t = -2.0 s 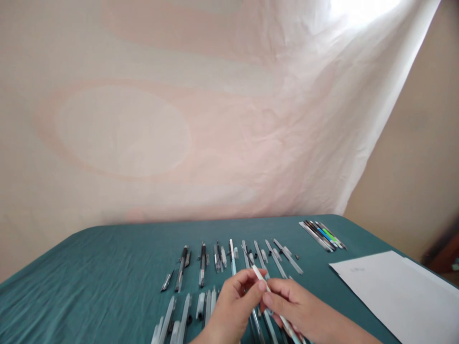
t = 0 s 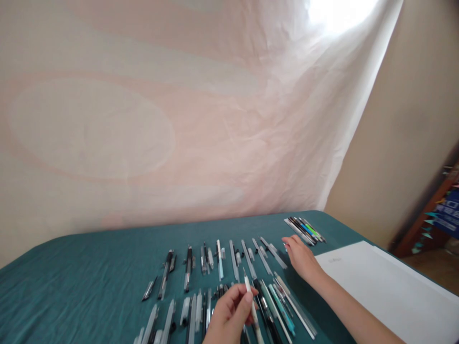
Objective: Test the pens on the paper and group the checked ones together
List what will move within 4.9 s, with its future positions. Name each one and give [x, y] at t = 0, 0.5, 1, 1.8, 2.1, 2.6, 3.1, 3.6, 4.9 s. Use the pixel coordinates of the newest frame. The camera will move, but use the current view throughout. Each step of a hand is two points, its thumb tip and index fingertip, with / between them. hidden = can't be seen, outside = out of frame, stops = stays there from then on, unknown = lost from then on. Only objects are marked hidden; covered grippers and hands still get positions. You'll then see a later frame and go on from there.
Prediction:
white pen with pale blue end: [255, 312] [258, 319] [256, 319] [252, 322] [248, 315] [249, 315] [250, 317] [249, 315] [255, 304]
silver pen nose cone: [285, 247] [259, 266] [255, 281] [254, 283] [251, 275] [250, 276] [252, 279] [251, 275] hidden
left hand: [254, 292]/[258, 296] [263, 306]/[265, 309] [261, 306]/[263, 311] [256, 304]/[262, 304] [254, 298]/[262, 298] [255, 299]/[262, 299] [256, 300]/[261, 299] [255, 299]/[262, 302] [244, 279]/[248, 282]
right hand: [287, 245]/[281, 242] [260, 263]/[255, 264] [257, 278]/[251, 275] [254, 285]/[258, 288] [253, 273]/[245, 281] [253, 275]/[249, 284] [252, 280]/[252, 285] [254, 274]/[246, 281] [253, 293]/[239, 279]

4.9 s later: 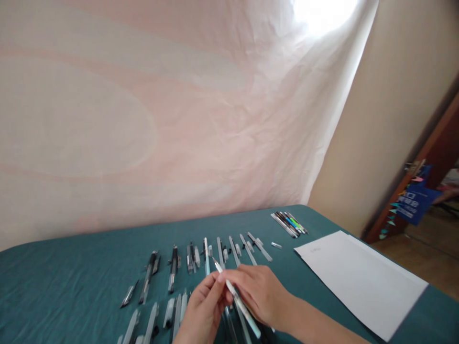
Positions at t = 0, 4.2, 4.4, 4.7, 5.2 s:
white pen with pale blue end: [238, 301] [285, 260] [278, 295] [264, 308] [283, 283]
clear pen cap: [276, 245] [275, 242] [257, 264] [245, 290] [233, 290]
right hand: [237, 290]/[223, 278] [278, 249]/[271, 243] [263, 273]/[256, 267] [251, 297]/[241, 292] [268, 272]/[254, 283]

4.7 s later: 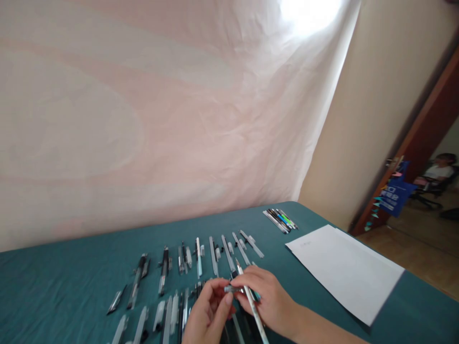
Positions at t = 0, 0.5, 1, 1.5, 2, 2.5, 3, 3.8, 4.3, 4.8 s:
white pen with pale blue end: [252, 305] [267, 279] [258, 282] [250, 290] [242, 284] [239, 288] [232, 287] [271, 223] [271, 225] [272, 226]
clear pen cap: [232, 289] [223, 287] [224, 290] [220, 299] [216, 294] [216, 297] [208, 286] hidden hidden hidden
left hand: [231, 294]/[231, 289] [217, 284]/[222, 287] [221, 288]/[224, 287] [230, 296]/[232, 297] [224, 293]/[227, 291] [225, 296]/[228, 296] [217, 286]/[210, 271] unknown
right hand: [240, 295]/[230, 290] [256, 269]/[243, 281] [250, 272]/[247, 289] [243, 285]/[238, 296] [260, 257]/[255, 278] [259, 262]/[255, 285] [254, 284]/[256, 295] [275, 225]/[278, 230] [276, 229]/[275, 228] [266, 261]/[272, 272]

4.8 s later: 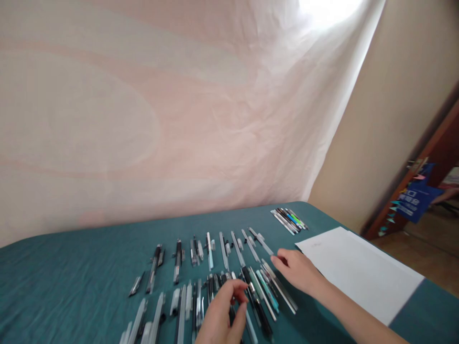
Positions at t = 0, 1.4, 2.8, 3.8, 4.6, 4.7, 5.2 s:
clear pen barrel with white grip: [280, 284] [280, 284] [227, 255] [230, 260] [236, 267] [237, 269] [249, 294]
white ink refill: [278, 288] [278, 288] [275, 269] [281, 283] [282, 275] [278, 268] [260, 278]
left hand: [244, 305]/[248, 291] [250, 295]/[251, 285] [222, 254]/[226, 257] [226, 259]/[229, 261] [230, 261]/[231, 263] [234, 263]/[235, 267] [256, 280]/[256, 284]
right hand: [277, 257]/[283, 269] [278, 274]/[272, 264] [278, 270]/[271, 273] [286, 289]/[289, 294] [284, 283]/[283, 286] [275, 274]/[274, 274] [249, 277]/[253, 278]

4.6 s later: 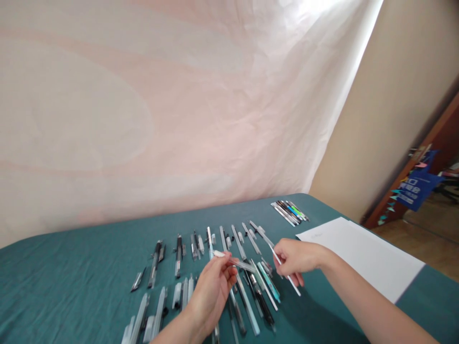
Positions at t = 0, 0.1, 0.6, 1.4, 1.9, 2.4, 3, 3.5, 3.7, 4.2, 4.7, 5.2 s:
clear pen barrel with white grip: [235, 262] [236, 263] [250, 288] [238, 267] [239, 270] [236, 272] [230, 258] [221, 249] [223, 251] [224, 257] [217, 260] [223, 267]
white ink refill: [283, 268] [279, 261] [261, 272] [256, 277] [256, 280] [257, 274] [254, 271] [246, 259] [248, 261] [233, 259] [223, 259] [227, 266]
left hand: [230, 255]/[231, 256] [233, 257]/[234, 261] [256, 274]/[256, 277] [235, 258]/[235, 259] [241, 262]/[241, 264] [238, 259]/[239, 262] [227, 251]/[228, 251] [212, 244]/[214, 244] [216, 247]/[217, 247] [225, 253]/[228, 253] [213, 266]/[217, 257] [218, 275]/[219, 261]
right hand: [285, 274]/[284, 277] [276, 266]/[275, 266] [250, 271]/[253, 271] [247, 273]/[269, 287] [246, 275]/[261, 292] [248, 275]/[244, 263] [248, 261]/[237, 250] [252, 265]/[242, 265] [254, 266]/[245, 272] [251, 258]/[250, 254] [280, 253]/[279, 258] [271, 265]/[266, 259]

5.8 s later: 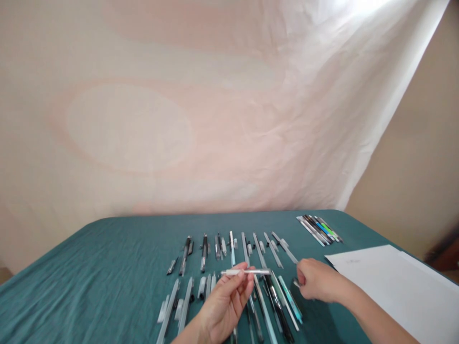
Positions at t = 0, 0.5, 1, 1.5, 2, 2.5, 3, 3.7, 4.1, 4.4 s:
clear pen barrel with white grip: [245, 272] [246, 272] [247, 272] [248, 272] [247, 272] [248, 272] [252, 281] [284, 281] [284, 286] [283, 290]
white ink refill: [247, 272] [248, 272] [250, 273] [250, 272] [250, 272] [250, 272] [254, 283] [286, 283] [286, 289] [285, 293]
small clear pen part: [296, 284] [283, 266] [287, 266] [287, 266] [286, 266] [286, 267] [278, 273] [272, 247] [278, 239] [287, 252]
left hand: [242, 275]/[244, 266] [244, 276]/[244, 266] [244, 275]/[245, 265] [244, 275]/[244, 265] [244, 275]/[245, 265] [244, 275]/[246, 266] [248, 272]/[251, 276] [282, 266]/[283, 273] [282, 271]/[285, 277] [281, 272]/[284, 279]
right hand: [312, 290]/[306, 288] [286, 274]/[284, 274] [304, 273]/[300, 272] [294, 262]/[289, 264] [288, 268]/[287, 268] [291, 272]/[292, 273] [279, 273]/[280, 275] [275, 246]/[274, 251] [284, 241]/[283, 241] [293, 251]/[291, 253]

